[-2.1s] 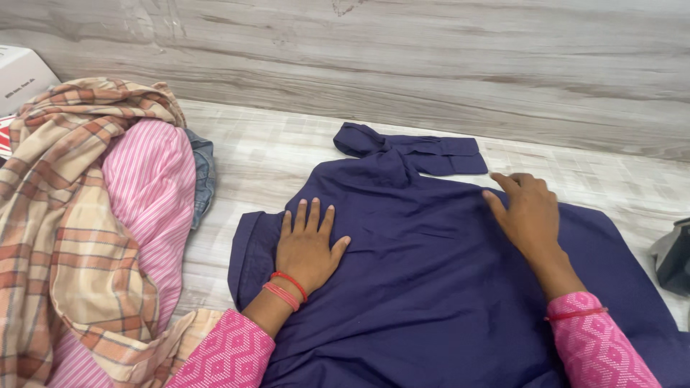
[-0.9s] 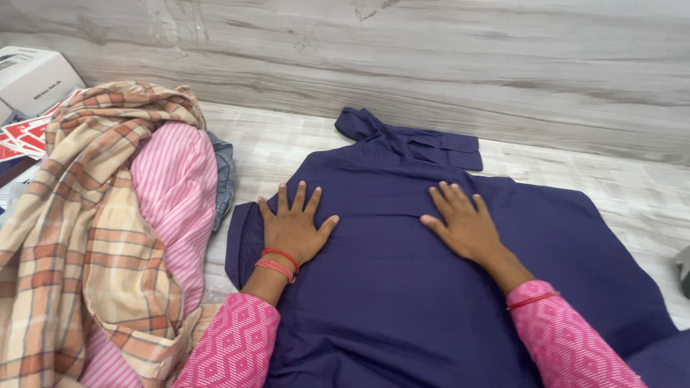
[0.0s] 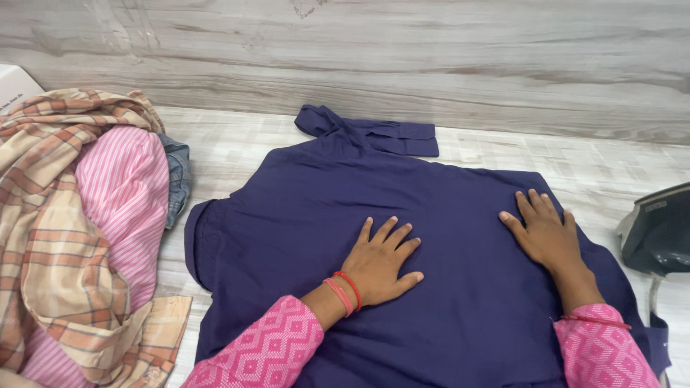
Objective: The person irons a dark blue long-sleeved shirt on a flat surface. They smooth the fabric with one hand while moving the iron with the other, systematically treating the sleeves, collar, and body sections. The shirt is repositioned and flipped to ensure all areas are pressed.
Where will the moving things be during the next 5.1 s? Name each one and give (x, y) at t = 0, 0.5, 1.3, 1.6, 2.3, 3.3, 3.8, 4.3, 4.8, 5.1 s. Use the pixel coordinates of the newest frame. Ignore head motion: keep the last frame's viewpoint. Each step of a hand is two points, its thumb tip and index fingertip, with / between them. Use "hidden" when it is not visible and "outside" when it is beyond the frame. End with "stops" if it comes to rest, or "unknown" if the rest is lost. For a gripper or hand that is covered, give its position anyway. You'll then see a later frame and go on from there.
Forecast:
dark blue long-sleeved shirt: (399, 275) (377, 267) (361, 250) (363, 251) (360, 249) (377, 266) (374, 262) (372, 257) (361, 254) (345, 251)
black iron with white handle: (660, 232) (610, 242) (542, 257) (503, 247) (556, 241) (441, 217) (423, 205) (417, 182) (382, 199) (344, 180)
left hand: (423, 276)/(418, 239) (641, 308)/(631, 267) (428, 226)/(428, 199) (438, 242)/(429, 201) (438, 243)/(428, 205) (380, 223)/(372, 190) (341, 199)/(337, 171) (309, 197)/(301, 170) (273, 210)/(258, 175) (270, 206)/(254, 174)

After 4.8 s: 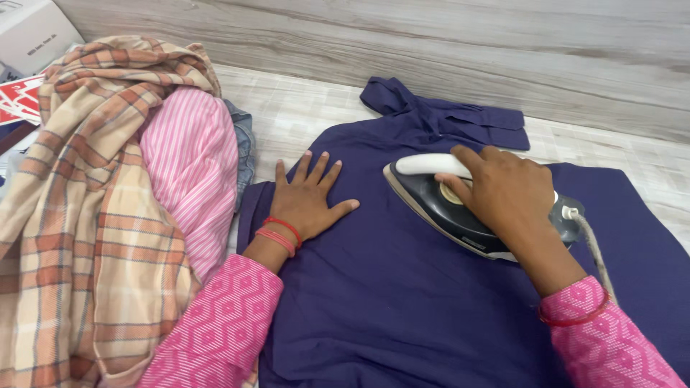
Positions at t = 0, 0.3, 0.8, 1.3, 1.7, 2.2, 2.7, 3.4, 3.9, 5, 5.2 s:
dark blue long-sleeved shirt: (447, 264) (431, 259) (431, 268) (423, 256) (422, 254) (431, 267) (454, 271) (457, 268) (451, 268) (433, 268) (431, 270)
black iron with white handle: (474, 205) (427, 178) (396, 210) (367, 187) (377, 193) (433, 210) (477, 206) (592, 216) (669, 258) outside outside
left hand: (356, 205)/(338, 164) (353, 201)/(334, 163) (306, 155)/(303, 141) (277, 140)/(283, 125) (298, 146)/(302, 124) (328, 191)/(335, 160) (365, 185)/(363, 159) (462, 203)/(452, 172) (458, 204)/(449, 171) (601, 284)/(591, 241) (601, 284)/(591, 241)
right hand: (438, 182)/(458, 154) (393, 149)/(417, 131) (364, 202)/(370, 167) (330, 176)/(339, 148) (337, 172)/(349, 146) (399, 182)/(417, 158) (445, 174)/(466, 153) (575, 175)/(608, 160) (665, 225)/(686, 215) outside outside

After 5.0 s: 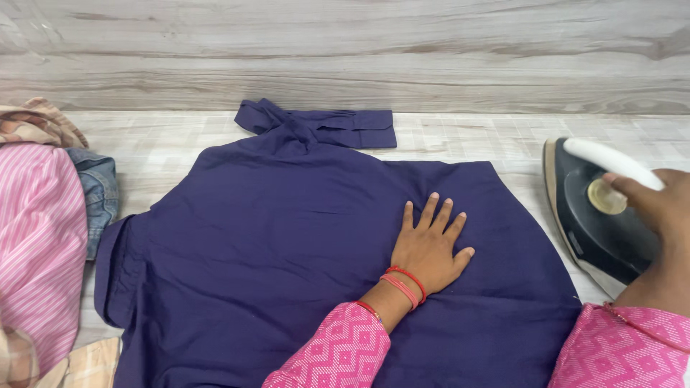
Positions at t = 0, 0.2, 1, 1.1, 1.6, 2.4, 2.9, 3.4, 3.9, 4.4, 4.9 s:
dark blue long-sleeved shirt: (329, 269) (328, 271) (317, 285) (314, 276) (300, 298) (313, 287) (313, 280) (318, 282) (315, 289) (321, 299) (318, 290)
black iron with white handle: (606, 210) (639, 157) (582, 177) (582, 177) (582, 177) (582, 177) (582, 177) (582, 177) (582, 177) (582, 177) (627, 159)
left hand: (471, 252)/(461, 214) (472, 252)/(462, 214) (488, 318)/(479, 286) (438, 247)/(431, 213) (365, 225)/(354, 229) (426, 268)/(442, 237) (320, 197)/(305, 169) (319, 201)/(305, 174) (372, 266)/(367, 256) (392, 266)/(387, 265) (620, 255)/(605, 197)
right hand: (605, 175)/(632, 196) (667, 149)/(665, 163) (576, 124)/(582, 123) (454, 144)/(462, 141) (349, 310)/(356, 308) (407, 214)/(400, 175) (371, 204)/(374, 184) (377, 199)/(385, 195) (396, 197)/(405, 179) (424, 172)/(437, 136) (672, 165)/outside

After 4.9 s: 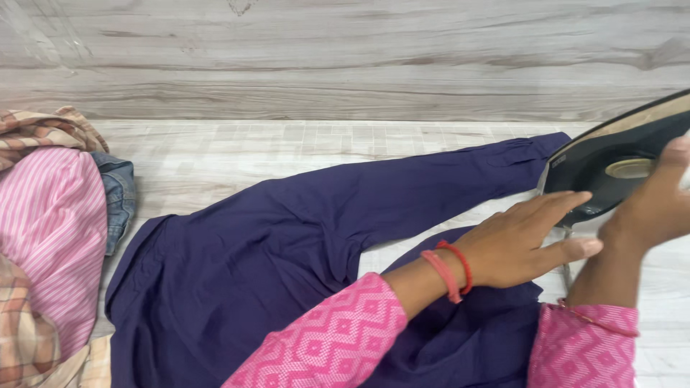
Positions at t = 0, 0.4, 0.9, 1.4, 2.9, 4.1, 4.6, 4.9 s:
dark blue long-sleeved shirt: (307, 286) (307, 286) (301, 297) (275, 285) (307, 282) (288, 279) (273, 271) (281, 273)
black iron with white handle: (620, 162) (609, 145) (403, 208) (315, 194) (429, 183) (419, 207) (471, 192) (490, 216)
left hand: (588, 251)/(579, 197) (516, 225)/(502, 187) (313, 232)/(288, 194) (287, 219)/(260, 180) (361, 208)/(350, 179) (382, 196)/(372, 171) (368, 199)/(364, 173) (353, 197)/(347, 170)
right hand: (656, 166)/outside (591, 165)/(613, 160) (383, 185)/(384, 154) (279, 168)/(282, 148) (408, 150)/(420, 132) (406, 174)/(415, 149) (467, 152)/(481, 134) (482, 176)/(495, 152)

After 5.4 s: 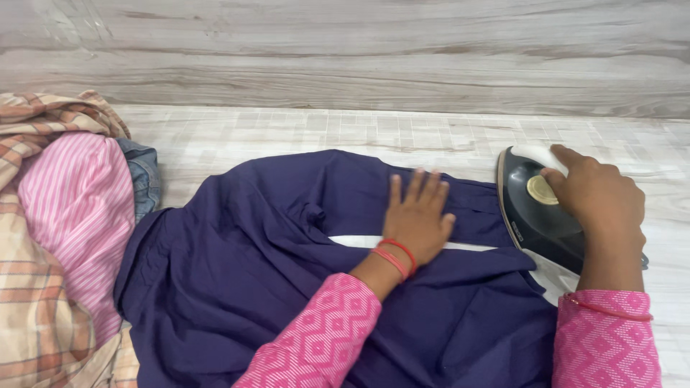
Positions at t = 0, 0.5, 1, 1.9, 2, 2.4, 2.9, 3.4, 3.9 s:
dark blue long-sleeved shirt: (318, 275) (327, 280) (333, 284) (345, 292) (345, 293) (334, 290) (326, 300) (364, 256) (383, 269)
black iron with white handle: (550, 210) (626, 228) (562, 174) (634, 172) (649, 171) (670, 167) (558, 215) stops
left hand: (451, 221)/(440, 185) (501, 250)/(490, 210) unknown
right hand: (544, 175)/(559, 150) (627, 190)/(653, 168) (568, 153)/(624, 111) (640, 195)/outside (644, 201)/outside (657, 194)/outside (318, 336)/(315, 289) (369, 245)/(358, 217) (312, 265)/(325, 193)

